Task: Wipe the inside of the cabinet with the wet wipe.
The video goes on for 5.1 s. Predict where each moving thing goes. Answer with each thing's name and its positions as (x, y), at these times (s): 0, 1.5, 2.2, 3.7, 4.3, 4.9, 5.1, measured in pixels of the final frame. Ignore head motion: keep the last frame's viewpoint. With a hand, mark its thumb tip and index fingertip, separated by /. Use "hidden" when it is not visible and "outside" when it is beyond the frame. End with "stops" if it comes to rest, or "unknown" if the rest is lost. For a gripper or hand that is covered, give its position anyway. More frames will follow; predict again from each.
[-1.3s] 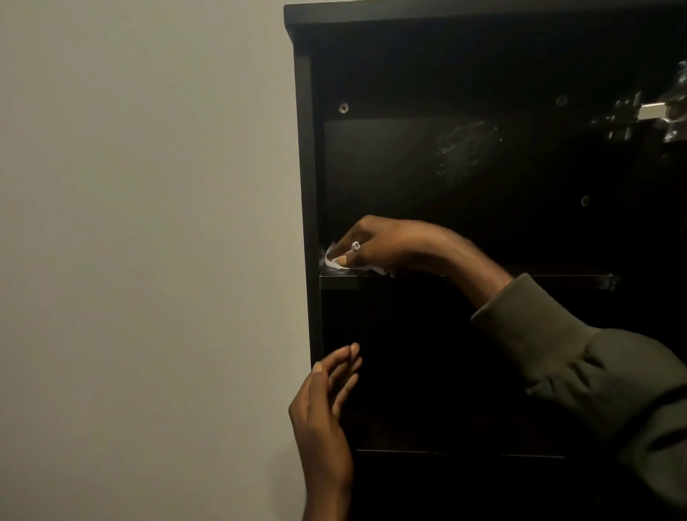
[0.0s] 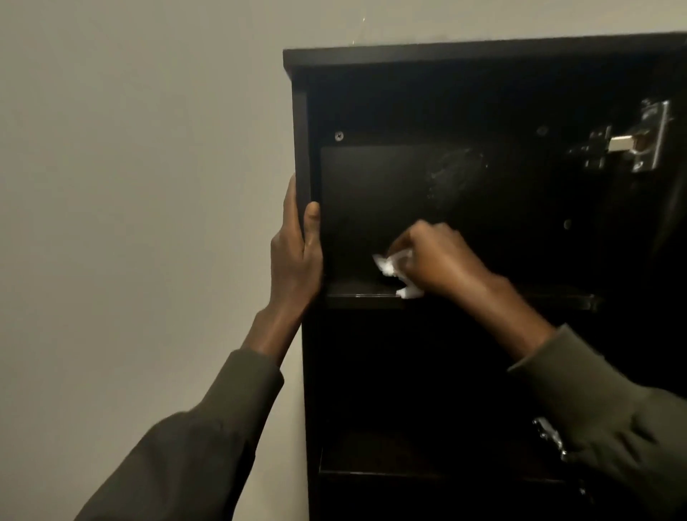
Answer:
white wet wipe: (395, 271) (417, 177) (436, 183) (461, 205) (466, 207) (463, 137) (342, 167)
right hand: (393, 262)/(388, 253) (429, 179)/(422, 165) (450, 200)/(438, 174) (478, 196)/(463, 186) (486, 194)/(481, 189) (469, 145)/(469, 136) (345, 173)/(342, 164)

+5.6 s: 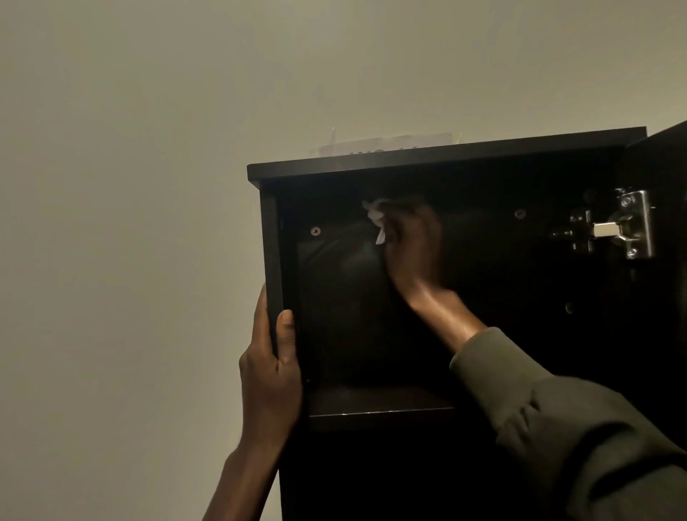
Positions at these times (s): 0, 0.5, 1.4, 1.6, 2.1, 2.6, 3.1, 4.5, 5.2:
white wet wipe: (376, 218) (320, 374) (445, 332) (495, 280) (507, 343) (314, 379) (424, 353) (579, 378) (507, 389)
right hand: (394, 231)/(382, 214) (330, 368)/(323, 369) (460, 320)/(454, 319) (515, 278)/(512, 271) (516, 334)/(530, 326) (316, 383)/(321, 376) (425, 358)/(425, 346) (609, 460)/(592, 386) (563, 448)/(518, 383)

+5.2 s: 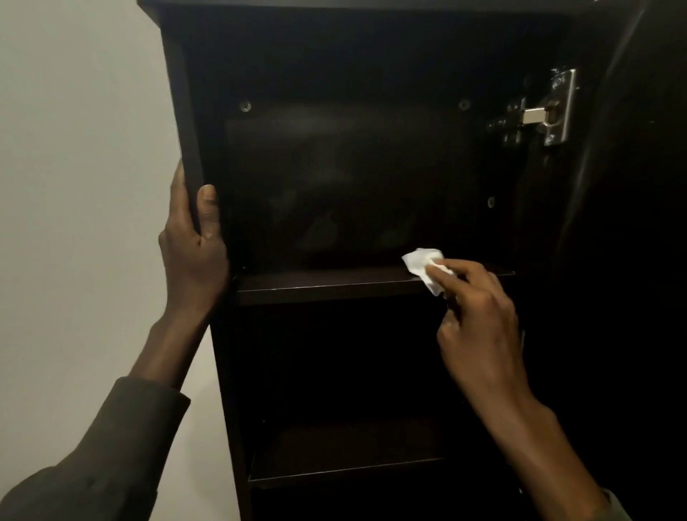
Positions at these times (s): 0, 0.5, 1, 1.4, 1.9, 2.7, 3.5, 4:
white wet wipe: (424, 266) (407, 249) (246, 263) (244, 266) (404, 85) (244, 266) (300, 319) (264, 422)
left hand: (205, 188)/(187, 155) (209, 189)/(188, 159) (209, 189)/(187, 156) (210, 189)/(190, 157) (209, 190)/(186, 156) (210, 191)/(191, 157) (222, 258)/(196, 226) (234, 320)/(210, 286)
right hand: (460, 311)/(433, 261) (402, 256)/(413, 259) (261, 266)/(246, 255) (252, 247)/(250, 244) (420, 96)/(432, 85) (254, 261)/(246, 259) (314, 315)/(291, 306) (283, 424)/(274, 422)

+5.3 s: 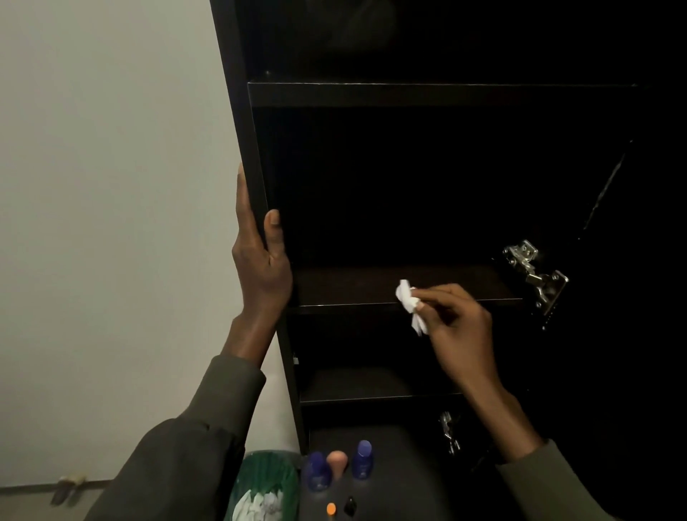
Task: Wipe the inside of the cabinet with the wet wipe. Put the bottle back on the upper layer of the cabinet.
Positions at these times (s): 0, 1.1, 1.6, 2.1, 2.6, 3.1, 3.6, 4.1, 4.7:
white wet wipe: (410, 305) (431, 364) (307, 421) (281, 391) (219, 408) (204, 435) (194, 520) hidden hidden
left hand: (276, 209)/(245, 174) (277, 252)/(249, 223) (276, 256)/(250, 226) (257, 344)/(274, 334) (200, 395)/(213, 390) (129, 464)/(147, 447) (137, 476)/(152, 462) (199, 495)/(211, 490) (289, 466)/(299, 464)
right hand: (419, 304)/(408, 293) (444, 374)/(438, 364) (308, 407)/(303, 411) (291, 386)/(275, 384) (218, 409)/(217, 391) (206, 436)/(200, 424) (213, 424)/(201, 412) (350, 416)/(344, 402) (381, 459)/(377, 444)

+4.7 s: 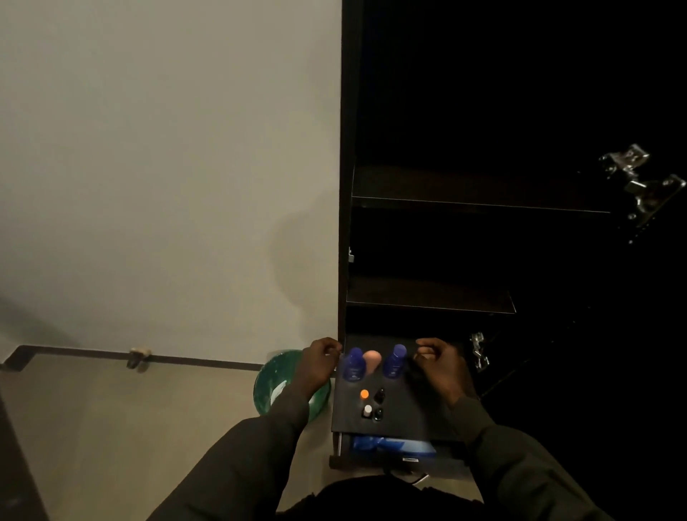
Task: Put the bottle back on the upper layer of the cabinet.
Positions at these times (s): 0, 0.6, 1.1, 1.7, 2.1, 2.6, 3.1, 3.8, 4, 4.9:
wider blue Nivea lotion bottle: (353, 365) (360, 362) (354, 348) (416, 256) outside outside outside outside hidden hidden
slimmer blue Nivea lotion bottle: (395, 361) (398, 358) (417, 349) (485, 263) outside outside outside outside outside hidden
left hand: (334, 353)/(343, 353) (365, 368)/(365, 355) (355, 351)/(356, 330) (429, 258)/(432, 182) unknown
right hand: (417, 359)/(415, 346) (395, 367)/(396, 344) (414, 360)/(416, 344) (482, 263)/(493, 230) outside outside outside outside outside (420, 313)/(422, 296)

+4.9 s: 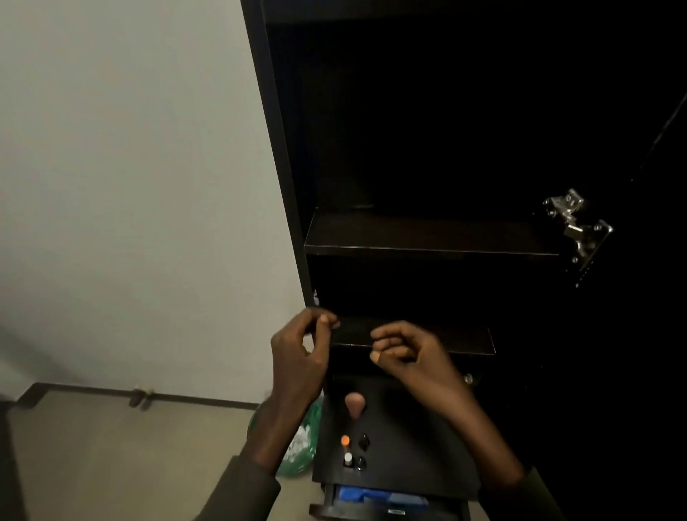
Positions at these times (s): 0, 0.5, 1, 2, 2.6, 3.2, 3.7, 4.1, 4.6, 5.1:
pink squeeze bottle: (354, 404) (354, 404) (354, 404) (355, 393) (371, 386) (364, 343) (403, 122) outside outside outside
small orange-capped bottle: (346, 443) (346, 443) (346, 443) (346, 443) (338, 433) (344, 341) (372, 153) outside outside outside
left hand: (324, 317)/(336, 322) (334, 408)/(335, 415) (342, 428)/(344, 421) (344, 426)/(345, 427) (339, 432)/(347, 428) (343, 344)/(344, 326) (368, 153)/(374, 114) outside outside outside
right hand: (372, 358)/(372, 340) (370, 443)/(369, 430) (369, 437)/(371, 428) (358, 391)/(356, 391) (379, 392)/(375, 380) (367, 349)/(374, 328) (419, 131)/(435, 86) outside outside outside

